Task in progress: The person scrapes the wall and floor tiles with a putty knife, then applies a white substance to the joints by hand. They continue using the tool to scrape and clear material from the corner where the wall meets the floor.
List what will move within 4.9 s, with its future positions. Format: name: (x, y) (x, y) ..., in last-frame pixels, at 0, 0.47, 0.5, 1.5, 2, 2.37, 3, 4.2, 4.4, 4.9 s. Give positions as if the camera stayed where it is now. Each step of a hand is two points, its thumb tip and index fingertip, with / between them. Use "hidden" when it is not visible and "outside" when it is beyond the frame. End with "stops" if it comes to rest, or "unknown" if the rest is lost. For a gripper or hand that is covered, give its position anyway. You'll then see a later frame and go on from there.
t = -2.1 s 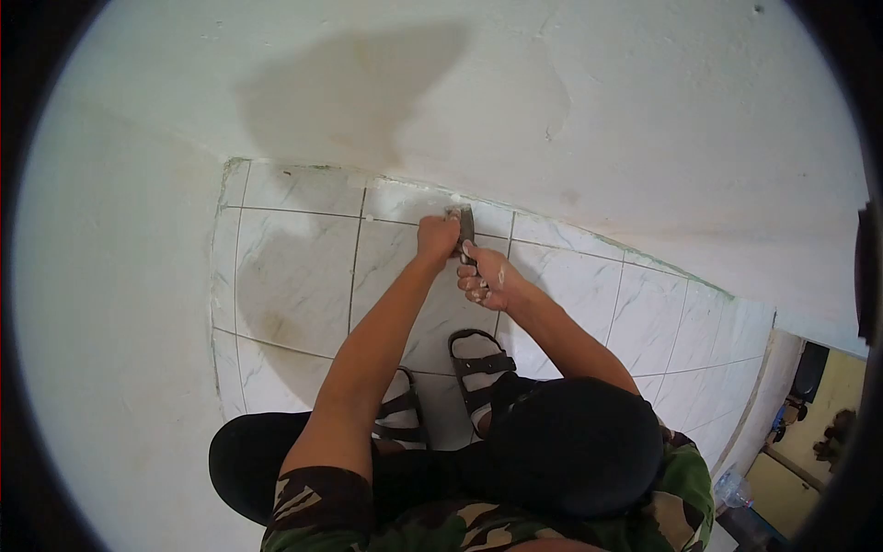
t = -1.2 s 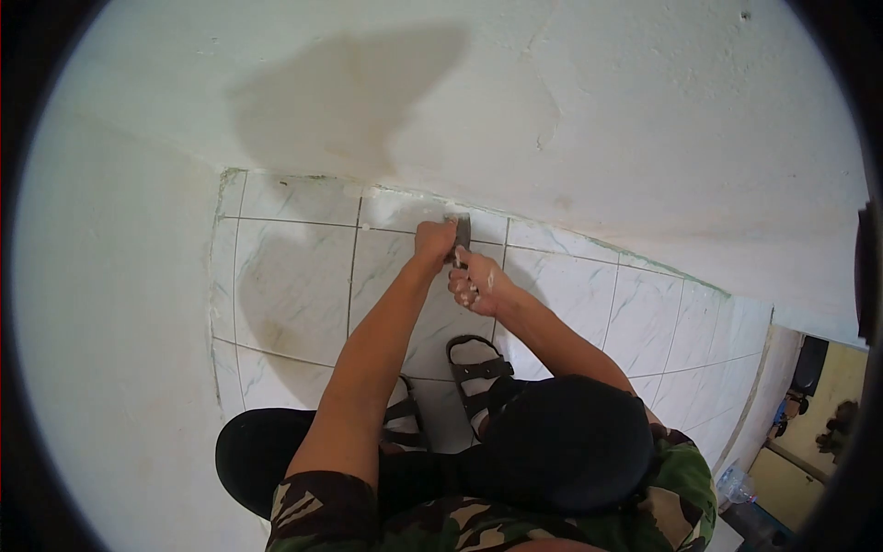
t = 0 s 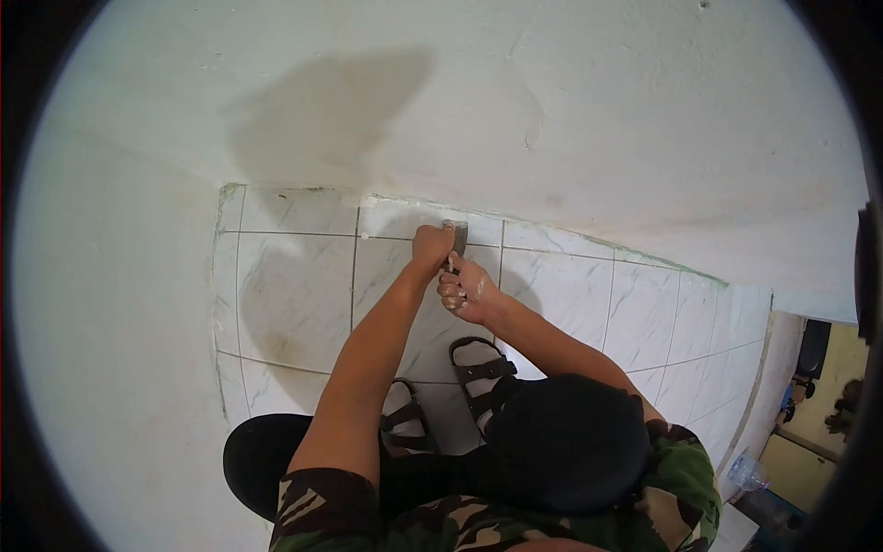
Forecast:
metal putty knife with dark handle: (457, 250) (466, 251) (466, 253) (451, 247) (440, 241) (434, 240) (419, 244) (382, 254) (385, 252) (392, 247)
left hand: (451, 225)/(445, 242) (460, 229)/(457, 246) (460, 232)/(456, 248) (437, 224)/(438, 242) (425, 219)/(429, 233) (422, 220)/(426, 236) (404, 224)/(412, 241) (362, 235)/(373, 247) (370, 233)/(380, 249) (373, 234)/(388, 247)
right hand: (450, 252)/(451, 269) (463, 253)/(463, 270) (463, 255)/(462, 271) (449, 255)/(456, 269) (437, 241)/(445, 257) (430, 244)/(439, 259) (416, 251)/(425, 261) (375, 259)/(384, 273) (385, 263)/(392, 277) (395, 262)/(414, 276)

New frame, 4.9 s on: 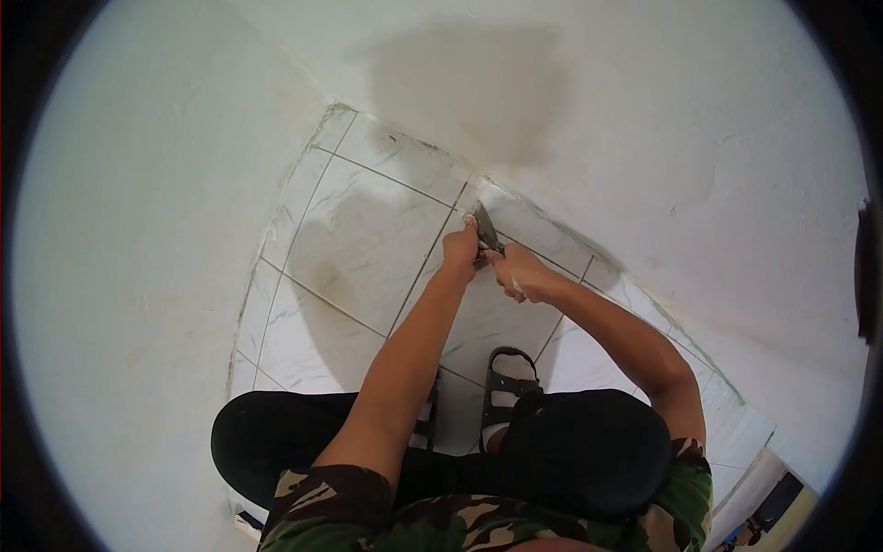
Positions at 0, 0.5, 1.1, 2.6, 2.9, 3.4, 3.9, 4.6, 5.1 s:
metal putty knife with dark handle: (488, 236) (493, 225) (484, 239) (498, 235) (505, 242) (497, 239) (466, 224) (433, 204) (436, 191)
left hand: (473, 215)/(481, 234) (470, 207)/(484, 222) (473, 213)/(474, 235) (498, 210)/(480, 222) (508, 212)/(494, 228) (508, 228)/(489, 243) (468, 197)/(469, 219) (447, 185)/(432, 200) (449, 174)/(436, 190)
right hand: (488, 253)/(501, 274) (505, 249)/(511, 258) (483, 250)/(488, 267) (493, 232)/(488, 249) (500, 240)/(494, 253) (491, 239)/(487, 255) (457, 227)/(456, 256) (423, 197)/(415, 209) (427, 187)/(419, 201)

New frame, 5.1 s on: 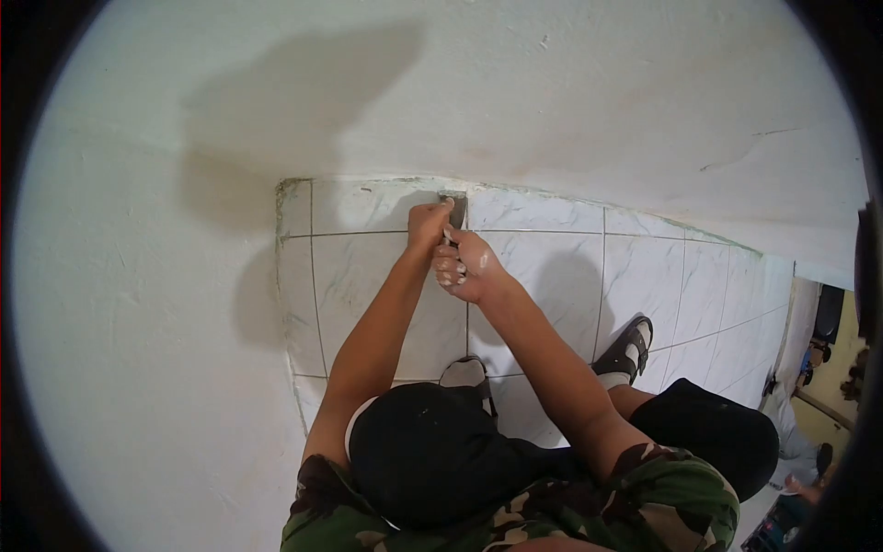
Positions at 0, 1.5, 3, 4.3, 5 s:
metal putty knife with dark handle: (453, 225) (458, 234) (460, 228) (474, 219) (473, 216)
left hand: (450, 200)/(446, 222) (453, 209)/(451, 226) (457, 205)/(455, 221) (473, 193)/(471, 216) (472, 189)/(469, 214)

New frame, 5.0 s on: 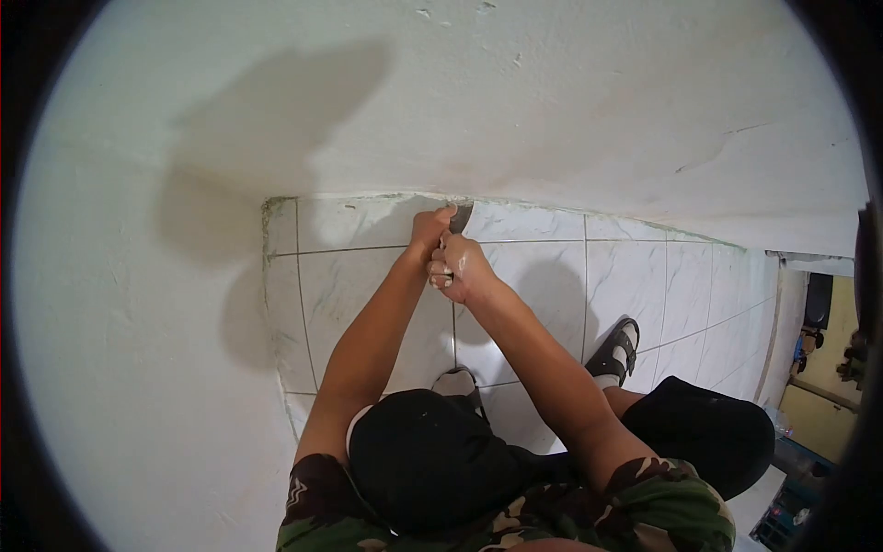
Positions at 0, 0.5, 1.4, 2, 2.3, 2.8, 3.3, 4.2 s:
metal putty knife with dark handle: (455, 229) (469, 241) (476, 233) (465, 238) (455, 232) (437, 240) (430, 230) (395, 228)
left hand: (454, 203)/(452, 227) (464, 211)/(461, 234) (466, 210)/(468, 232) (458, 215)/(458, 236) (446, 207)/(444, 230) (431, 216)/(427, 237) (421, 207)/(422, 226) (389, 204)/(392, 225)
right hand: (444, 233)/(445, 247) (462, 235)/(470, 253) (472, 236)/(485, 252) (461, 240)/(474, 254) (447, 236)/(458, 251) (429, 249)/(438, 261) (420, 233)/(430, 243) (384, 230)/(392, 243)

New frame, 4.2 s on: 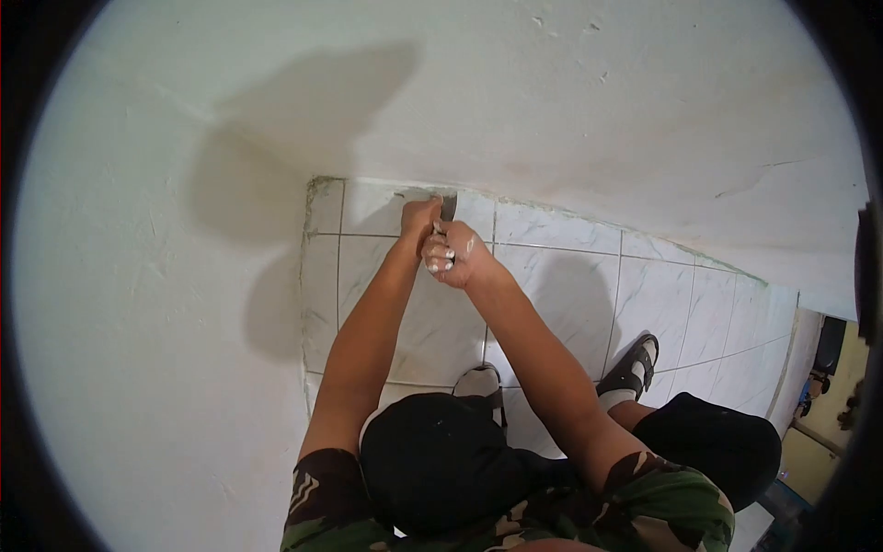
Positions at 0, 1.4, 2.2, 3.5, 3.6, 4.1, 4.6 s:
metal putty knife with dark handle: (444, 221) (415, 241) (420, 222) (469, 247) (466, 232) (460, 231) (482, 239)
left hand: (439, 197)/(439, 217) (407, 215)/(410, 236) (412, 197)/(414, 218) (461, 221)/(458, 245) (458, 207)/(456, 230) (450, 203)/(452, 227) (473, 215)/(470, 237)
right hand: (436, 220)/(444, 234) (406, 247)/(414, 262) (410, 220)/(416, 232) (462, 249)/(471, 267) (460, 233)/(470, 250) (454, 233)/(465, 253) (472, 245)/(478, 263)

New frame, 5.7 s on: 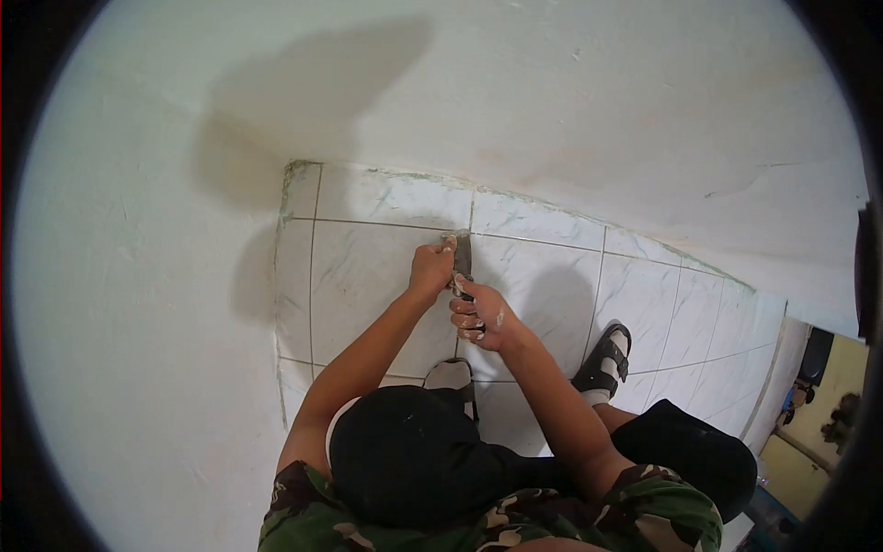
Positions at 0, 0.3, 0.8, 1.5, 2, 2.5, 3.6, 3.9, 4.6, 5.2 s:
metal putty knife with dark handle: (462, 268) (458, 261) (443, 239) (420, 258) (390, 246) (379, 225) (385, 209) (371, 223) (361, 218) (358, 242)
left hand: (453, 237)/(454, 265) (448, 232)/(450, 259) (431, 212)/(437, 237) (406, 233)/(415, 255) (376, 221)/(384, 243) (372, 203)/(374, 225) (375, 188)/(381, 206) (360, 204)/(364, 226) (353, 196)/(361, 213) (351, 221)/(358, 242)
right hand: (463, 275)/(466, 293) (460, 271)/(469, 289) (438, 247)/(445, 263) (415, 264)/(419, 280) (378, 249)/(387, 264) (365, 232)/(373, 247) (374, 218)/(382, 230) (358, 229)/(369, 242) (344, 220)/(350, 232) (344, 249)/(353, 262)

